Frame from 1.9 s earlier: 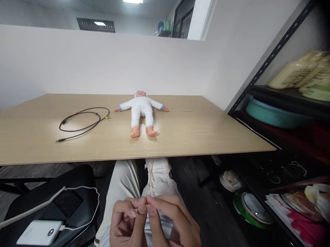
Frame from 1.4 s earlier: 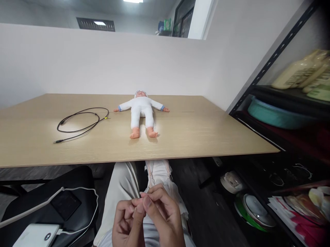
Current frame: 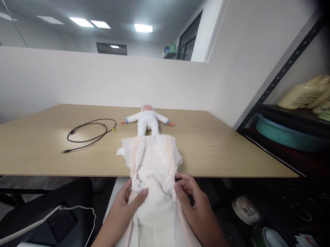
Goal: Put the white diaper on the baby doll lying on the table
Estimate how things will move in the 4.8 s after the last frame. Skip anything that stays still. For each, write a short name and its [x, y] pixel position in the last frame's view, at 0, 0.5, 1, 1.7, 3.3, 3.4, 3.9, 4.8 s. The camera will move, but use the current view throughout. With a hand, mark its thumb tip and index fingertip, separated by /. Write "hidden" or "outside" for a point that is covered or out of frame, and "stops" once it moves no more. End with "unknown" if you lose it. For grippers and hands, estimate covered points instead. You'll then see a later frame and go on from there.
white diaper: [154, 189] [149, 190] [150, 178] [149, 173] [145, 137] stops
baby doll in white suit: [148, 120] [148, 120] [148, 120] [148, 120] [143, 112] [143, 111] [146, 116] [145, 117]
left hand: [148, 186]/[146, 177] [143, 186]/[140, 186] [132, 144]/[146, 139] [148, 144]/[159, 140] [149, 117]/[156, 112] [149, 118]/[156, 114] [147, 134]/[157, 127] [128, 138]/[141, 135]
right hand: [175, 183]/[173, 179] [141, 171]/[141, 154] [141, 172]/[140, 156] [141, 172]/[140, 155] [149, 128]/[147, 128] [154, 132]/[152, 132] [156, 130]/[154, 119] [162, 135]/[155, 135]

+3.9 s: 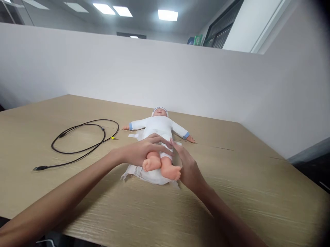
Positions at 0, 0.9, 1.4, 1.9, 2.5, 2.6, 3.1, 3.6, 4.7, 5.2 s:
white diaper: [154, 168] [154, 168] [153, 169] [155, 160] [158, 144] [159, 144] [157, 151] [156, 153] stops
baby doll in white suit: [158, 134] [156, 133] [155, 137] [156, 144] stops
left hand: [155, 163]/[173, 156] [125, 161]/[145, 162] [134, 188]/[143, 174] [142, 148]/[144, 149] [155, 125]/[148, 128] [155, 125]/[147, 130] [154, 127]/[151, 126] [175, 154]/[174, 143] [175, 154]/[176, 135] [176, 154]/[176, 137]
right hand: [171, 160]/[170, 141] [178, 166]/[167, 163] [170, 189]/[165, 171] [170, 156]/[169, 160] [168, 128]/[164, 133] [169, 130]/[165, 136] [176, 149]/[176, 152] [177, 159]/[181, 158] [171, 143]/[175, 148] [176, 143]/[177, 149]

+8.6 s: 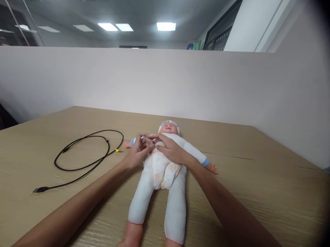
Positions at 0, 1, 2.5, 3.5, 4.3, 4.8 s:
white diaper: [164, 167] [163, 165] [164, 167] [164, 173] stops
left hand: [153, 143]/[149, 138] [154, 143]/[151, 148] [159, 182]/[150, 175] [159, 186]/[154, 181] [158, 188]/[158, 181] [151, 170]/[154, 175]
right hand: [157, 145]/[149, 138] [164, 146]/[149, 141] [171, 185]/[179, 180] [170, 185]/[176, 190] [166, 189]/[166, 189] [174, 180]/[169, 178]

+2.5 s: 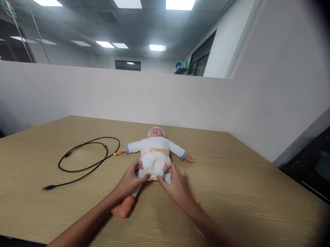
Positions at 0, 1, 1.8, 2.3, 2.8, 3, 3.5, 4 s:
white diaper: [154, 163] [155, 169] stops
baby doll in white suit: [155, 157] [154, 160] [154, 162] [154, 160] [154, 161] [154, 161] [154, 162] [155, 164]
left hand: [150, 173]/[143, 169] [150, 176]/[146, 174] [149, 175]/[150, 173] [144, 164]/[146, 169] [142, 164]/[139, 169] [138, 159]/[136, 166] [138, 151]/[133, 143] [139, 155]/[135, 153]
right hand: [159, 176]/[165, 172] [158, 176]/[163, 181] [155, 178]/[156, 180] [160, 169]/[158, 171] [162, 170]/[166, 176] [169, 165]/[173, 174] [176, 156]/[180, 149] [171, 158]/[172, 155]

